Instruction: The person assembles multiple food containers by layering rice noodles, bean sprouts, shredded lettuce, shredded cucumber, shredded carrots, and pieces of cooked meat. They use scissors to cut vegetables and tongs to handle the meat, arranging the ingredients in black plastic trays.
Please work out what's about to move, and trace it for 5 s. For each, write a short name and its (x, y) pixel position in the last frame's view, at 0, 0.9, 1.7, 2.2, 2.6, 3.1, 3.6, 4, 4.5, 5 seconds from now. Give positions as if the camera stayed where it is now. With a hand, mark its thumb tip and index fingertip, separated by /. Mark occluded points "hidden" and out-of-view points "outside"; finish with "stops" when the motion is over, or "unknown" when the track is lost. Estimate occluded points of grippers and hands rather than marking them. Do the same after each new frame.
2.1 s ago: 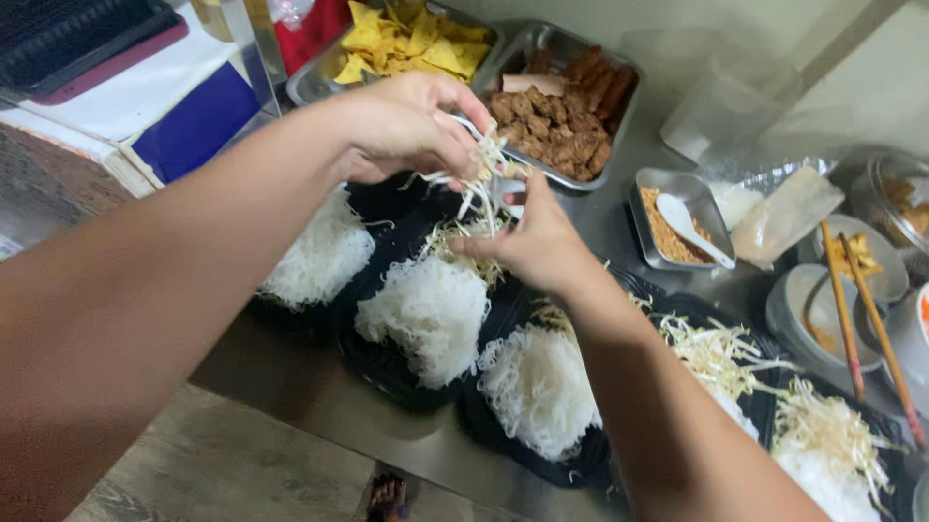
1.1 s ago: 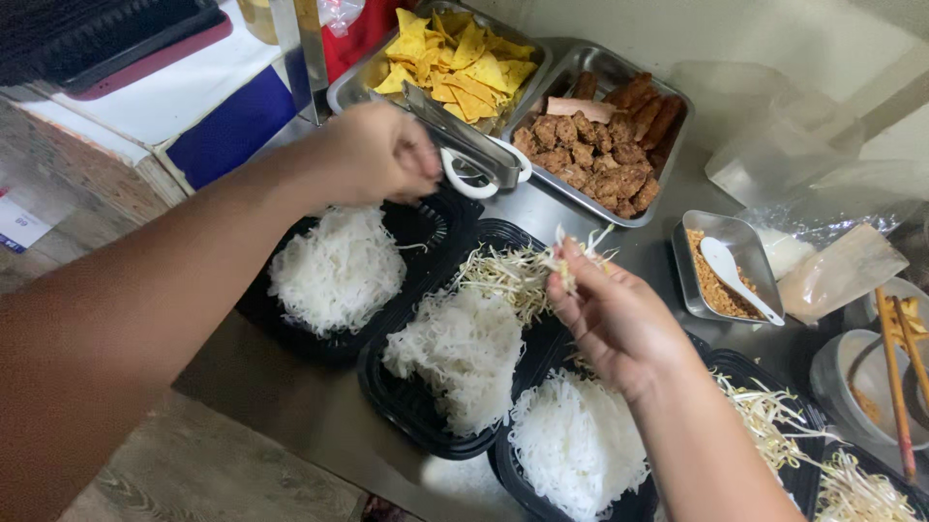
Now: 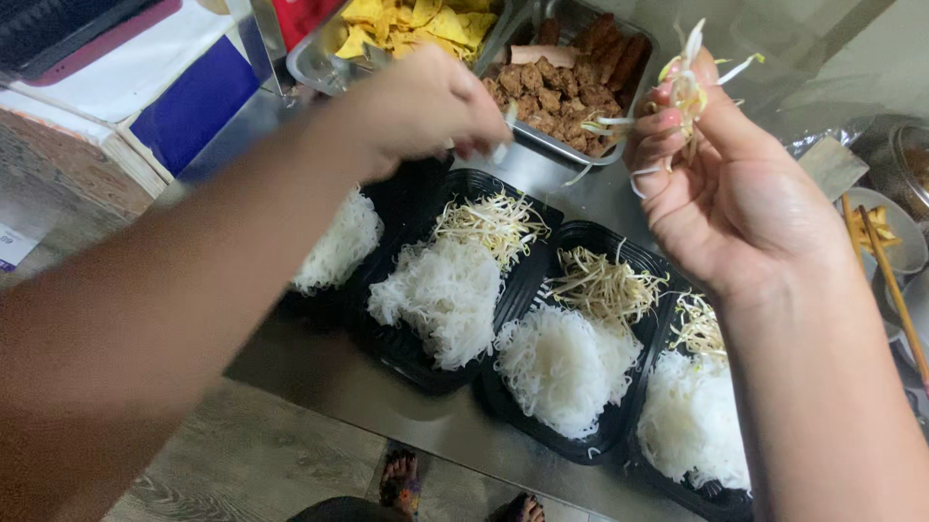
left hand: (494, 142)/(494, 143) (779, 296)/(764, 307) outside outside outside outside outside outside outside outside
right hand: (713, 68)/(677, 87) outside outside outside outside outside unknown

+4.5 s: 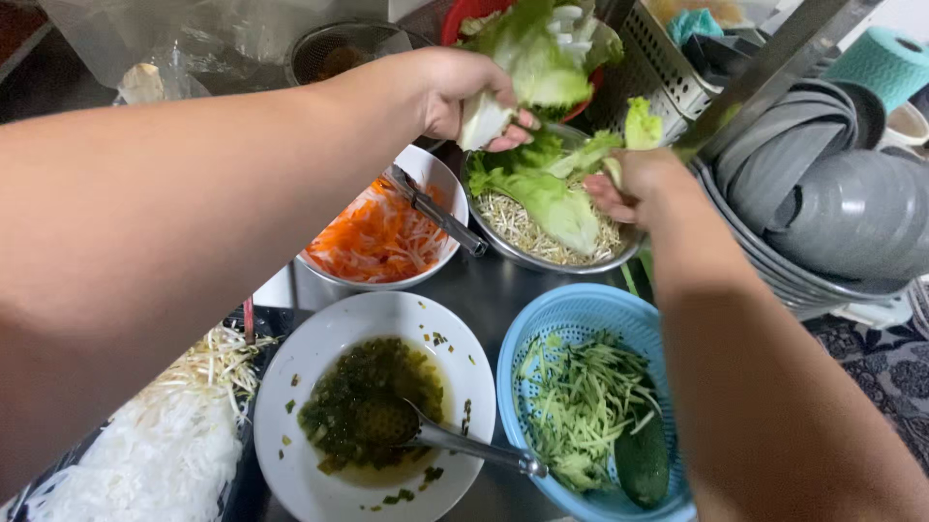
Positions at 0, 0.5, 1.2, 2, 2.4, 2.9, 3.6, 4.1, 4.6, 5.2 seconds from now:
bunch of green lettuce leaves: (515, 80) (489, 81) (584, 112) (526, 94) (529, 79) (471, 102) (132, 93) outside outside outside
loose lettuce leaf: hidden hidden hidden hidden hidden (587, 123) (493, 195) (493, 195) (493, 195) hidden
left hand: (519, 109)/(531, 115) (495, 96)/(495, 94) (576, 84)/(606, 105) (530, 83)/(542, 91) (508, 94)/(496, 97) (470, 92)/(493, 96) (81, 67)/(283, 87) outside outside unknown
right hand: (621, 149)/(609, 154) (550, 214)/(572, 186) (593, 127)/(586, 98) (555, 68)/(545, 109) (538, 85)/(560, 107) (592, 117)/(592, 136) (34, 209)/(193, 153) outside outside outside

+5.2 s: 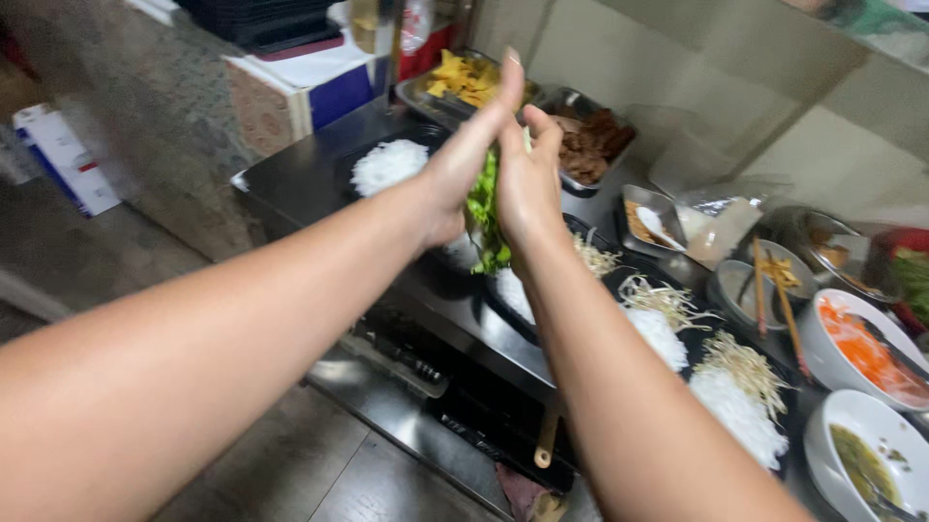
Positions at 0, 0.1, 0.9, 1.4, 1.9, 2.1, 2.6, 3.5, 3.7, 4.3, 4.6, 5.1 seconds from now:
bunch of green lettuce leaves: (486, 203) (452, 198) (385, 223) (338, 205) (279, 210) (257, 213) (202, 218) (333, 73) (312, 50) (377, 33) (176, 108) (513, 167)
metal tongs: hidden hidden (445, 104) (445, 104) (445, 104) (445, 104) (480, 102) (519, 99) (549, 126) (552, 151) stops
white-handled scissors: hidden hidden (468, 123) (468, 123) (468, 123) (468, 123) (468, 123) (468, 123) (468, 123) (449, 134) (466, 103) (461, 146)
left hand: (487, 76)/(501, 113) (440, 48)/(455, 98) (407, 246)/(418, 240) (356, 208)/(358, 208) (273, 195)/(290, 199) (231, 204)/(246, 210) (202, 195)/(214, 205) (355, 92)/(351, 94) (342, 73)/(340, 76) (381, 76)/(394, 87) (222, 124)/(228, 126) (492, 176)/(494, 169)
right hand: (505, 120)/(507, 122) (468, 113)/(472, 122) (421, 151)/(426, 159) (377, 156)/(386, 142) (476, 167)/(474, 175) (530, 89)/(520, 95) (500, 110)/(518, 86) (536, 136)/(560, 136) (569, 162)/(590, 154) (477, 163)/(501, 138) (516, 166)/(532, 142) (547, 218)/(509, 235)

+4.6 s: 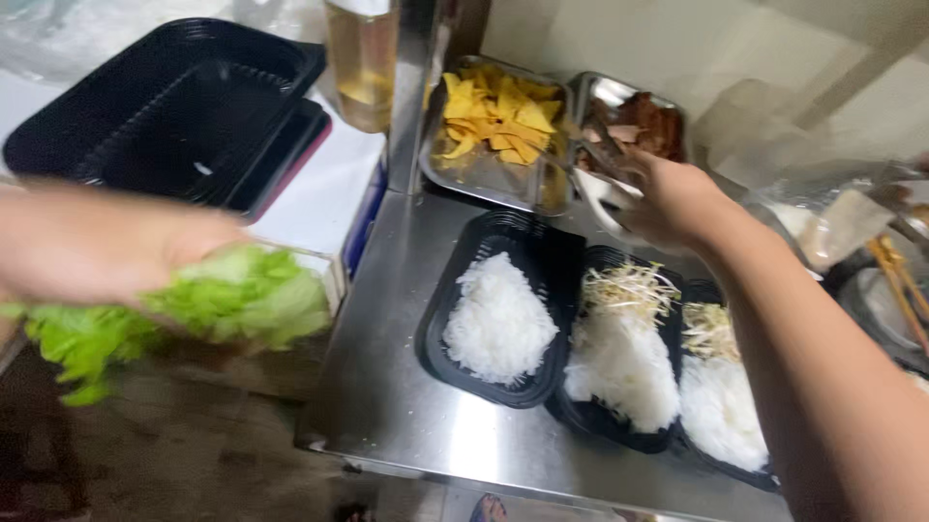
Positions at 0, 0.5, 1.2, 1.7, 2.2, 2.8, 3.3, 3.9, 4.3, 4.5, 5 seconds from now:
bunch of green lettuce leaves: (189, 307) (673, 255) (676, 292) (640, 277) (641, 292) (646, 299) (648, 302) (746, 258) (776, 283) (761, 302) (718, 309)
white-handled scissors: (610, 188) (923, 460) (882, 445) (834, 437) (792, 400) (790, 387) (763, 381) (905, 429) outside stops
left hand: (267, 305)/(267, 295) (651, 273)/(640, 254) (636, 292)/(641, 279) (617, 279)/(618, 266) (610, 298)/(619, 278) (619, 292)/(633, 285) (617, 307)/(630, 288) (732, 269)/(721, 235) (760, 305)/(733, 275) (729, 321)/(727, 295) (697, 329)/(693, 310)
right hand: (630, 221)/(634, 180) (907, 431)/(767, 399) (811, 394)/(684, 388) (776, 383)/(682, 406) (712, 340)/(639, 356) (732, 323)/(649, 365) (716, 308)/(648, 360) (903, 399)/(733, 412) (924, 383)/(790, 394) (887, 371)/(777, 389) (842, 365)/(786, 394)

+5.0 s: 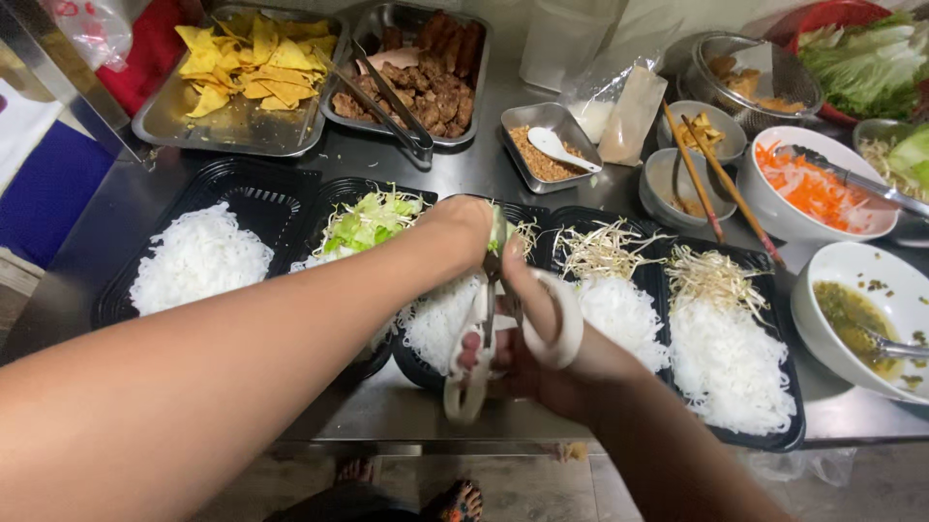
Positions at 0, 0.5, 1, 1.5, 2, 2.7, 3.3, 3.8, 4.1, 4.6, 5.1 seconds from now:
bunch of green lettuce leaves: (493, 228) (497, 224) (485, 230) (632, 184) (621, 202) (607, 226) (591, 204) (612, 197) (623, 194) hidden hidden
white-handled scissors: (496, 290) (534, 300) (512, 302) (625, 284) (659, 319) (671, 300) (708, 319) (659, 323) (738, 325) (761, 352) (779, 343)
left hand: (471, 253)/(473, 234) (456, 227)/(476, 221) (451, 228)/(466, 222) (600, 220)/(589, 198) (587, 248)/(595, 233) (576, 236)/(579, 231) (573, 230)/(564, 213) (566, 265)/(560, 247) (598, 226)/(591, 208) (669, 293)/(666, 286) (682, 298)/(679, 290)
right hand: (510, 265)/(480, 307) (568, 260)/(519, 332) (529, 260)/(484, 323) (665, 255)/(571, 308) (679, 272)/(628, 325) (691, 270)/(651, 333) (736, 278)/(665, 347) (662, 280)/(628, 340) (790, 298)/(695, 347) (784, 310)/(719, 354) (819, 318)/(741, 373)

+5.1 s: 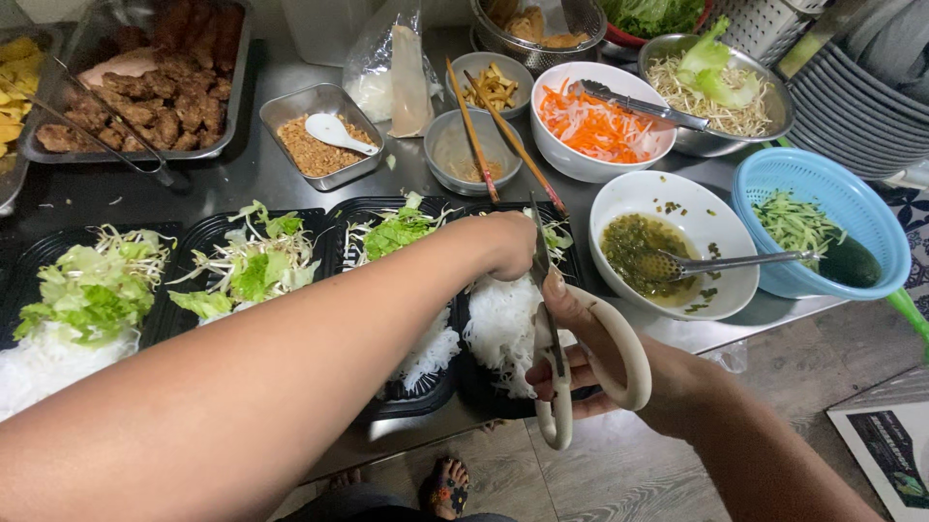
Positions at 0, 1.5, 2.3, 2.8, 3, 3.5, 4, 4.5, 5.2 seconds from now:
white-handled scissors: (556, 304) (614, 351) (632, 335) (640, 333) stops
dark green cucumber piece: (849, 262) (849, 262) (849, 262) (849, 262) (849, 262) (849, 262) (849, 262) (849, 262) (895, 206)
left hand: (506, 266)/(506, 257) (491, 250)/(492, 237) (538, 194)/(551, 190) (501, 143)/(505, 141) (508, 119)/(515, 115) (401, 207)/(381, 198) (367, 251)/(379, 254) (617, 143)/(578, 182) (825, 245)/(791, 257)
right hand: (560, 279)/(533, 342) (632, 343)/(619, 398) (624, 348)/(654, 337) (635, 237)/(644, 227) (557, 192)/(556, 186) (534, 205)/(533, 203) (492, 243)/(488, 227) (791, 193)/(813, 165) (896, 223)/(860, 180)

